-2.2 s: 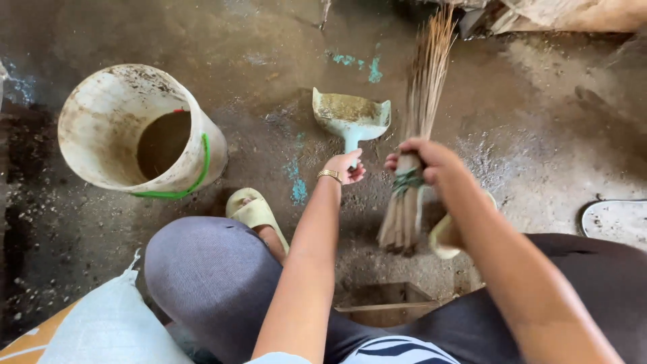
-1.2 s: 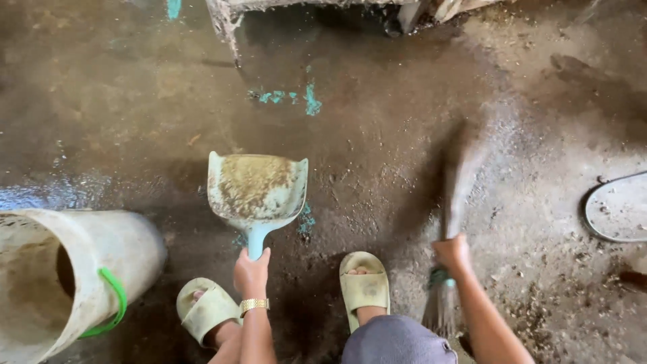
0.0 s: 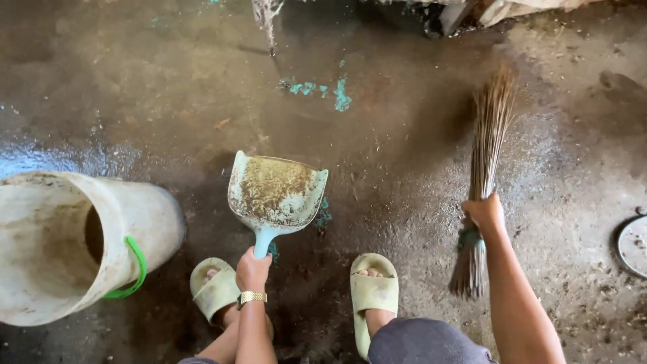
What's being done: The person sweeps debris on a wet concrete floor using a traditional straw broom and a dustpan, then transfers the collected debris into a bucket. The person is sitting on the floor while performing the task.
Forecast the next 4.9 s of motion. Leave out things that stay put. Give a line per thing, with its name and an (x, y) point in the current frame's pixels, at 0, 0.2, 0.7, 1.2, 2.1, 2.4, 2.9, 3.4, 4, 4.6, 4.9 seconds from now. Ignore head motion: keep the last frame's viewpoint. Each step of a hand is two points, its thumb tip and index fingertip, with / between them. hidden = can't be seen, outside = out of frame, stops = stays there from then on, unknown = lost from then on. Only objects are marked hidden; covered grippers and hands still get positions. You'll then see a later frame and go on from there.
straw broom: (483, 180) (403, 184) (413, 134) (368, 194) (372, 210) (341, 112) (370, 206) (355, 182) (430, 175) (383, 181) (301, 187)
light blue plastic dustpan: (275, 196) (278, 194) (276, 189) (272, 188) (280, 187) (276, 193) (275, 197) (279, 190) (236, 167) outside outside
left hand: (271, 254)/(261, 250) (264, 255)/(259, 249) (256, 246)/(257, 245) (261, 243)/(262, 242) (266, 245)/(268, 244) (268, 257)/(266, 255) (269, 255)/(267, 253) (270, 253)/(268, 251) (249, 242)/(248, 238) (57, 300)/(62, 292) outside
right hand: (464, 210)/(477, 203) (399, 221)/(420, 208) (418, 172)/(429, 149) (407, 237)/(410, 217) (406, 240)/(398, 218) (351, 140)/(366, 118) (397, 231)/(382, 199) (369, 223)/(379, 198) (435, 247)/(451, 233) (425, 241)/(425, 203) (355, 236)/(342, 190)

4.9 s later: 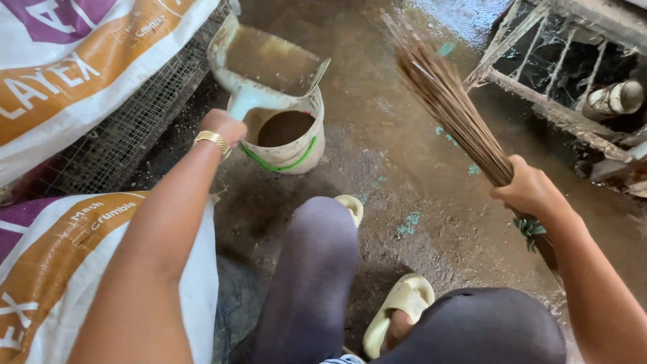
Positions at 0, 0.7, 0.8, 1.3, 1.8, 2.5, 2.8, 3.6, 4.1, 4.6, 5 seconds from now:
straw broom: (483, 152) (437, 151) (430, 153) (436, 158) (446, 165) (409, 170) (367, 145) (366, 147) (356, 122) (369, 134) (383, 142)
light blue plastic dustpan: (265, 69) (263, 91) (269, 90) (291, 94) (295, 84) (300, 89) (301, 86) (299, 87) (284, 84) (286, 76) (282, 83)
left hand: (236, 135)/(233, 137) (248, 115)/(246, 124) (260, 120)/(259, 122) (282, 134)/(281, 134) (262, 110)/(257, 109) (283, 122)/(282, 125) (291, 132)/(289, 132) (283, 134)/(281, 132) (267, 112)/(266, 114) (266, 102)/(265, 105) (261, 105)/(258, 108)
right hand: (497, 195)/(501, 171) (447, 184)/(456, 169) (433, 184)/(451, 167) (444, 191)/(460, 177) (435, 185)/(453, 179) (395, 184)/(414, 192) (362, 163)/(377, 163) (362, 169)/(376, 168) (354, 149)/(373, 145) (364, 162)/(384, 159) (371, 164)/(389, 163)

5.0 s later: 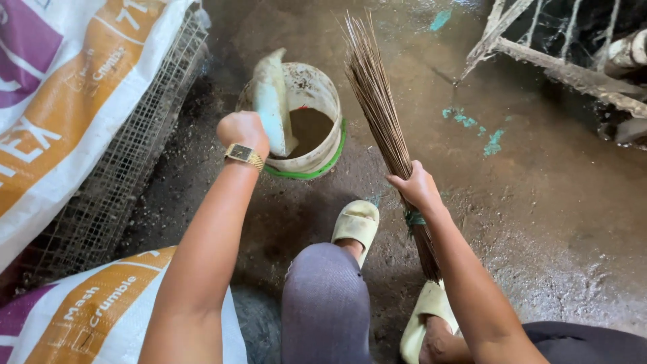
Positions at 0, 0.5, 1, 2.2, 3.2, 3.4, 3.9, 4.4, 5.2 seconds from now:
straw broom: (394, 150) (420, 171) (410, 188) (429, 161) (404, 90) (420, 97) (382, 51) (422, 83) (433, 90)
light blue plastic dustpan: (271, 101) (277, 31) (366, 55) (377, 82) (357, 40) (355, 35) (323, 9) (315, 6) (299, 8)
left hand: (251, 131)/(248, 135) (243, 89)/(231, 80) (333, 87)/(326, 80) (345, 97)/(340, 99) (323, 73)/(318, 73) (320, 72)/(316, 68) (294, 62)/(287, 53) (287, 63)/(277, 51) (279, 64)/(269, 55)
right hand: (385, 177)/(404, 171) (398, 190)/(418, 193) (394, 196)/(410, 205) (409, 171)/(426, 179) (393, 103)/(403, 103) (410, 112)/(416, 110) (367, 81)/(380, 73) (395, 98)/(411, 104) (407, 106)/(425, 110)

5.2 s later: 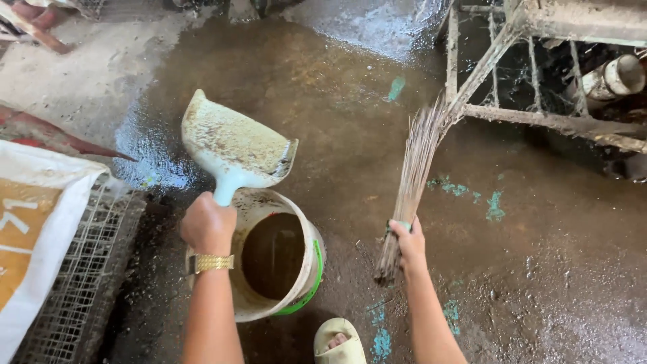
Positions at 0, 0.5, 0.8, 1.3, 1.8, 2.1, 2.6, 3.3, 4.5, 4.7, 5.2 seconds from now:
straw broom: (410, 190) (371, 185) (401, 233) (442, 301) (403, 297) (348, 302) (307, 260) (320, 213) (266, 141) (310, 128) (290, 110)
light blue plastic dustpan: (237, 145) (249, 147) (280, 147) (312, 158) (294, 155) (277, 148) (246, 138) (204, 127) (192, 144) (200, 147) (211, 141)
left hand: (226, 211)/(214, 201) (235, 214)/(226, 205) (265, 206)/(262, 200) (292, 217)/(291, 213) (280, 214)/(269, 205) (263, 216)/(253, 203) (236, 218)/(224, 205) (213, 213)/(197, 202) (195, 178)/(185, 193) (204, 182)/(193, 195) (220, 174)/(216, 185)
right hand: (386, 217)/(409, 210) (358, 212)/(375, 203) (382, 274)/(409, 255) (430, 360)/(444, 336) (383, 350)/(412, 316) (352, 358)/(362, 311) (318, 305)/(323, 267) (317, 257)/(334, 228) (274, 163)/(283, 146) (302, 145)/(318, 139) (286, 138)/(306, 128)

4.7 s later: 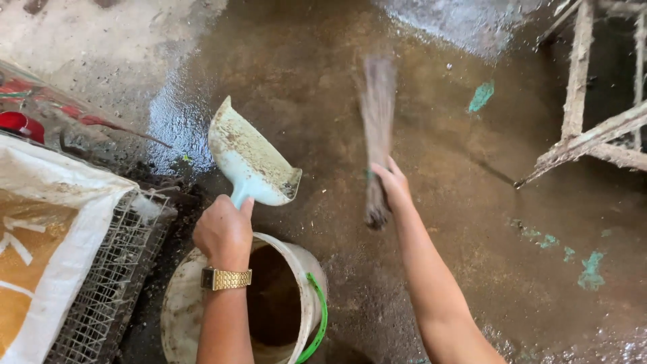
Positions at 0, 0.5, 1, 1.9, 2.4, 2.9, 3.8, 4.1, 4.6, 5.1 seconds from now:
straw broom: (378, 142) (365, 123) (330, 75) (317, 71) (322, 69) (388, 108) (366, 101) (405, 106) (285, 109) (326, 83)
light blue plastic dustpan: (251, 158) (263, 150) (265, 144) (248, 148) (257, 143) (258, 141) (253, 144) stops
left hand: (251, 202)/(236, 215) (270, 193)/(262, 204) (269, 186)/(260, 198) (249, 191)/(240, 200) (254, 187)/(244, 196) (254, 186)/(244, 191) (257, 184)/(244, 185) (253, 182)/(242, 188) (252, 185)/(241, 194) (253, 186)/(244, 195)
right hand: (367, 163)/(383, 155) (359, 161)/(381, 147) (328, 107)/(347, 93) (310, 97)/(319, 90) (315, 89)/(333, 90) (362, 147)/(387, 141) (354, 139)/(376, 131) (371, 154)/(400, 147) (298, 131)/(309, 121) (324, 130)/(340, 115)

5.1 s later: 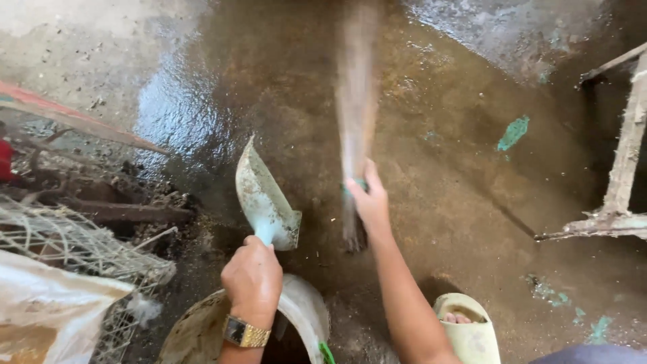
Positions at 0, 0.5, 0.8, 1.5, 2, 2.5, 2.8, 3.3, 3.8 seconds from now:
straw broom: (356, 126) (389, 134) (445, 173) (492, 234) (515, 276) (355, 277) (414, 292) (255, 219) (263, 204)
light blue plastic dustpan: (265, 197) (266, 195) (272, 196) (292, 183) (316, 208) (286, 232) (286, 246) (348, 197) (341, 194)
left hand: (268, 245)/(258, 255) (267, 246)/(256, 254) (275, 246)/(262, 253) (287, 233)/(275, 237) (316, 261)/(306, 260) (278, 294)/(258, 283) (281, 295)/(264, 287) (323, 256)/(323, 234) (320, 246)/(331, 237)
right hand: (349, 182)/(367, 161) (380, 166)/(396, 155) (415, 220)/(437, 210) (451, 294)/(482, 287) (491, 329)/(512, 316) (367, 322)/(371, 284) (417, 341)/(428, 314) (296, 249)/(294, 231) (270, 254)/(273, 227)

